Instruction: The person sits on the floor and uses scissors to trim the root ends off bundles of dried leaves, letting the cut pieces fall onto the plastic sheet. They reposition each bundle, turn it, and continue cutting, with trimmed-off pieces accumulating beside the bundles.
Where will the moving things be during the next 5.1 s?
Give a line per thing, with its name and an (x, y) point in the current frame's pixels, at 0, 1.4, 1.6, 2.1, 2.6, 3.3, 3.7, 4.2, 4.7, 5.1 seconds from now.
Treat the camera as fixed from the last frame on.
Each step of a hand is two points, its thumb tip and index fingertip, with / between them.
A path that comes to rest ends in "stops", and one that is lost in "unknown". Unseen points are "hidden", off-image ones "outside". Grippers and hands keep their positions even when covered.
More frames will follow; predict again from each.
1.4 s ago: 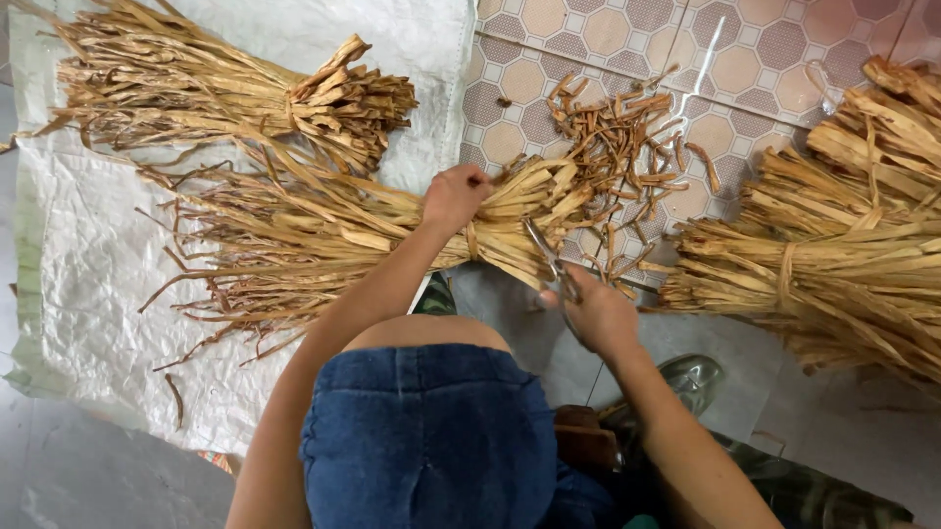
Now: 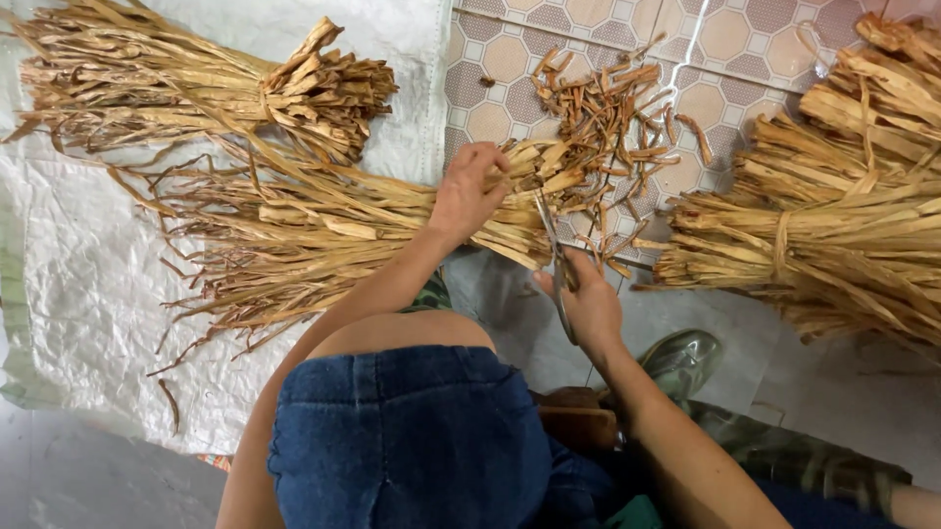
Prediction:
metal scissors: (556, 260) (580, 228) (558, 258) (562, 258) (562, 261) (560, 249) (550, 243) (548, 241) (571, 236) (561, 263)
left hand: (509, 188)/(503, 163) (516, 177)/(497, 160) (505, 173)/(488, 161) (517, 182)/(519, 162) (517, 180)/(510, 175) (507, 182)/(501, 179) (508, 187)/(506, 186) (512, 195)/(509, 196) (518, 190)/(507, 185) (533, 198)/(511, 153)
right hand: (538, 274)/(561, 254) (548, 240)/(565, 228) (535, 262)/(554, 249) (535, 265)/(551, 253) (542, 269)/(553, 264) (536, 267)/(558, 245) (525, 262)/(555, 233) (520, 259)/(553, 229) (539, 249)/(556, 240) (545, 281)/(578, 284)

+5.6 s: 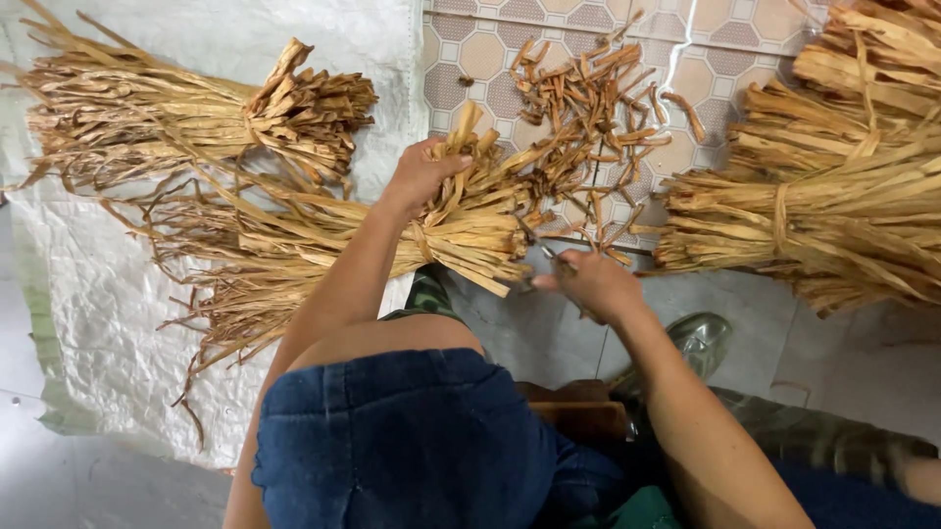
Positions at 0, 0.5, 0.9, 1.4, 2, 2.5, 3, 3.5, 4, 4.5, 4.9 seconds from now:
metal scissors: (550, 256) (528, 234) (524, 233) (526, 242) (539, 233) (504, 256) (506, 257) (509, 255) (510, 255) (518, 234) (545, 230)
left hand: (469, 161)/(461, 149) (469, 164)/(452, 147) (474, 171)/(454, 150) (463, 162)/(449, 151) (451, 158)/(428, 145) (438, 147)/(415, 137) (467, 201)/(466, 198) (462, 196)/(463, 188) (476, 184)/(476, 183) (485, 177)/(484, 176) (494, 179)/(491, 171)
right hand: (537, 282)/(564, 277) (507, 259)/(536, 230) (499, 259)/(531, 232) (504, 264)/(529, 242) (512, 250)/(534, 226) (483, 275)/(511, 262) (481, 275)/(508, 254) (487, 275)/(512, 264) (491, 278)/(516, 263) (496, 261)/(522, 240) (517, 244)/(529, 235)

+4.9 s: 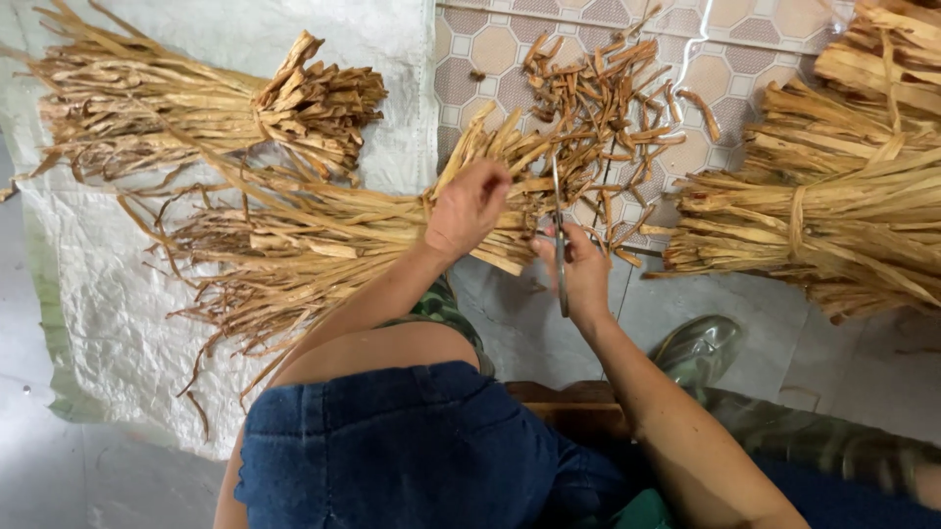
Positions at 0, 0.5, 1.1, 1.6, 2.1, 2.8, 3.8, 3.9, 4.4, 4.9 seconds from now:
metal scissors: (559, 232) (539, 263) (549, 242) (547, 242) (539, 235) (533, 237) (616, 192) (643, 186) (631, 183) (539, 228)
tied bundle of dried leaves: (368, 235) (363, 230) (366, 237) (366, 241) (366, 242) (361, 247) (358, 240) (358, 240) (351, 207) (282, 205)
left hand: (507, 181)/(505, 173) (491, 198)/(471, 151) (461, 162)/(481, 130) (494, 198)/(478, 177) (482, 188)/(472, 185) (485, 182)/(480, 185) (473, 183)/(470, 156) (453, 193)/(422, 132) (412, 232)/(374, 168) (348, 213)/(266, 144)
right hand: (530, 245)/(542, 236) (525, 282)/(552, 274) (527, 260)/(548, 244) (524, 253)/(549, 239) (516, 255)/(545, 228) (509, 258)/(540, 238) (589, 193)/(585, 198) (621, 183)/(613, 193) (600, 187)/(602, 176) (509, 268)/(537, 187)

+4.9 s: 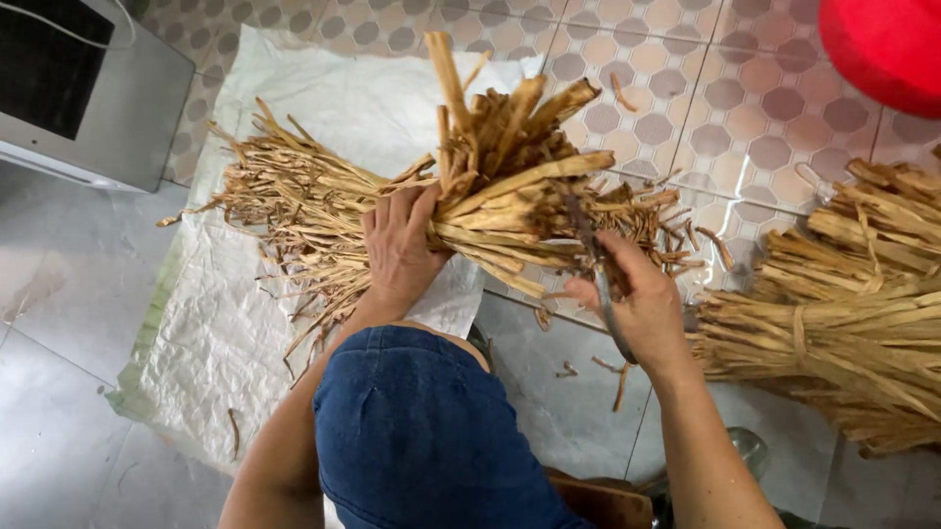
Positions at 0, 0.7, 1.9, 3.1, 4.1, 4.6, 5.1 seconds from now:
metal scissors: (595, 260) (615, 232) (653, 252) (523, 241) (630, 230) (663, 232) (702, 233)
tied bundle of dried leaves: (426, 220) (447, 209) (461, 215) (464, 221) (490, 227) (505, 236) (511, 248)
left hand: (459, 241)/(434, 181) (468, 237)/(459, 174) (480, 235)/(463, 174) (442, 179)/(443, 211) (466, 175)/(461, 218) (492, 204)/(477, 230) (509, 222)/(492, 234)
right hand: (571, 283)/(597, 236) (580, 272)/(624, 221) (606, 256)/(627, 225) (491, 273)/(530, 219) (591, 249)/(611, 207) (624, 248)/(641, 217) (663, 255)/(684, 212)

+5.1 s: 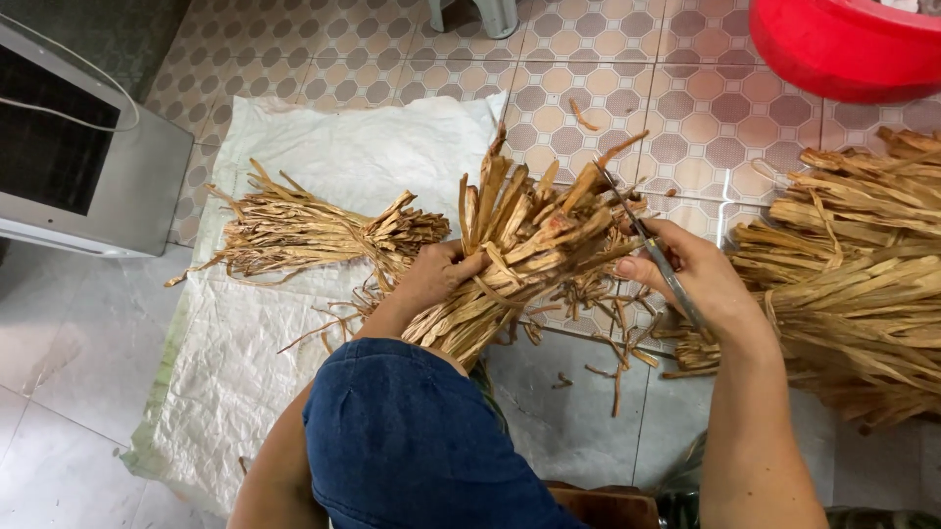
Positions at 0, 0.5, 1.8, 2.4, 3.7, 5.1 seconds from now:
metal scissors: (650, 247) (705, 213) (654, 259) (636, 256) (679, 229) (646, 265)
tied bundle of dried leaves: (490, 279) (479, 276) (454, 270) (462, 273) (336, 113) (508, 256)
left hand: (485, 255)/(473, 269) (469, 249)/(466, 270) (429, 237)/(427, 270) (438, 235)/(439, 263) (228, 47)/(215, 20) (344, 203)/(369, 192)
right hand: (617, 268)/(634, 232) (662, 235)/(669, 221) (632, 293)/(630, 255) (619, 278)/(620, 254) (653, 233)/(651, 243) (631, 269)/(629, 278)

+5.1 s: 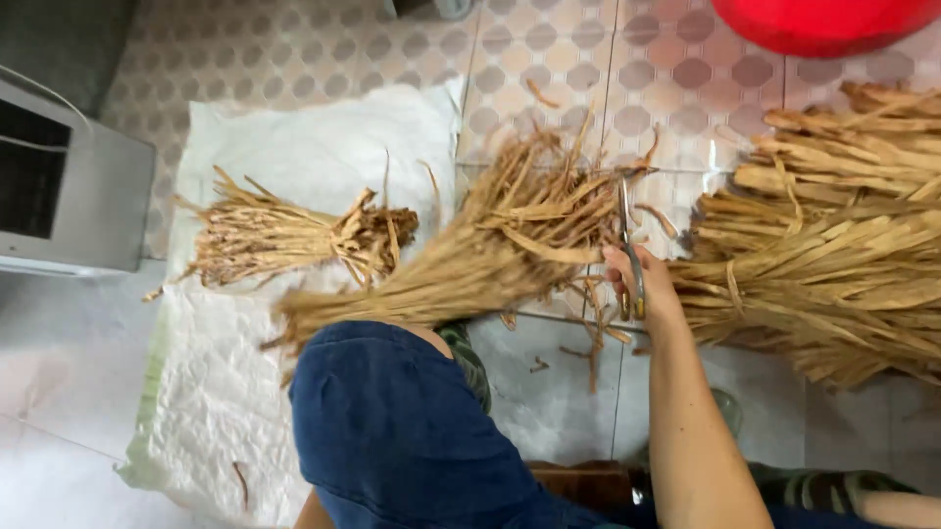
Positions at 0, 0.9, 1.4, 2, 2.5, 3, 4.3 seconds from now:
metal scissors: (626, 244) (556, 282) (499, 285) (519, 227) (441, 257) (475, 237) (604, 200)
tied bundle of dried leaves: (463, 257) (421, 236) stops
long single dried leaf: hidden (447, 202) (383, 190) (357, 187) (389, 209) (377, 183) (408, 154)
left hand: (296, 218)/(324, 203) (436, 205)/(440, 198) (393, 153)/(393, 135) (351, 171)/(365, 141) (372, 194)/(390, 168) (364, 158)/(381, 124) (441, 79)/(449, 98)
right hand: (611, 250)/(611, 259) (537, 296)/(546, 281) (480, 299)/(490, 280) (483, 238)/(496, 227) (411, 263)/(425, 245) (443, 265)/(459, 240) (561, 218)/(575, 192)

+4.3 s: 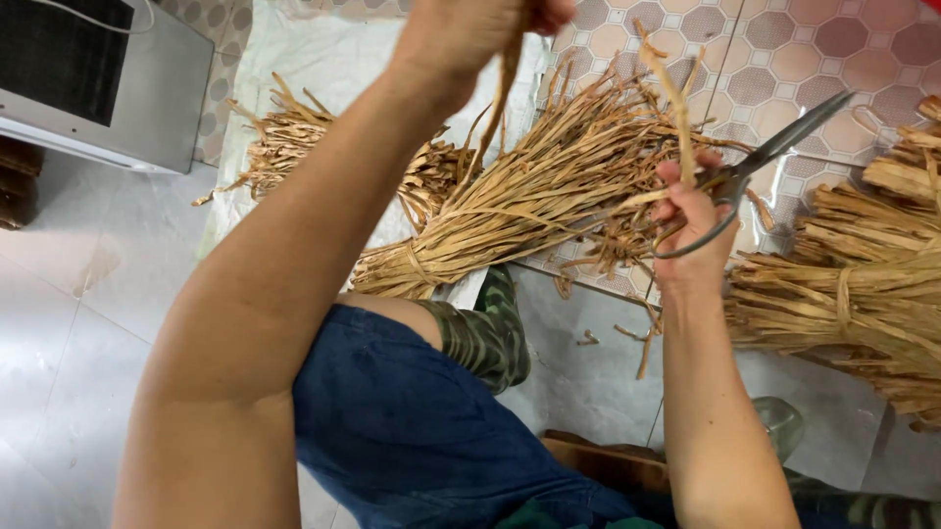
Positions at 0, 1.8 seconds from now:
metal scissors: (735, 175) (608, 238)
right hand: (673, 189)/(696, 159) (584, 242)/(595, 220)

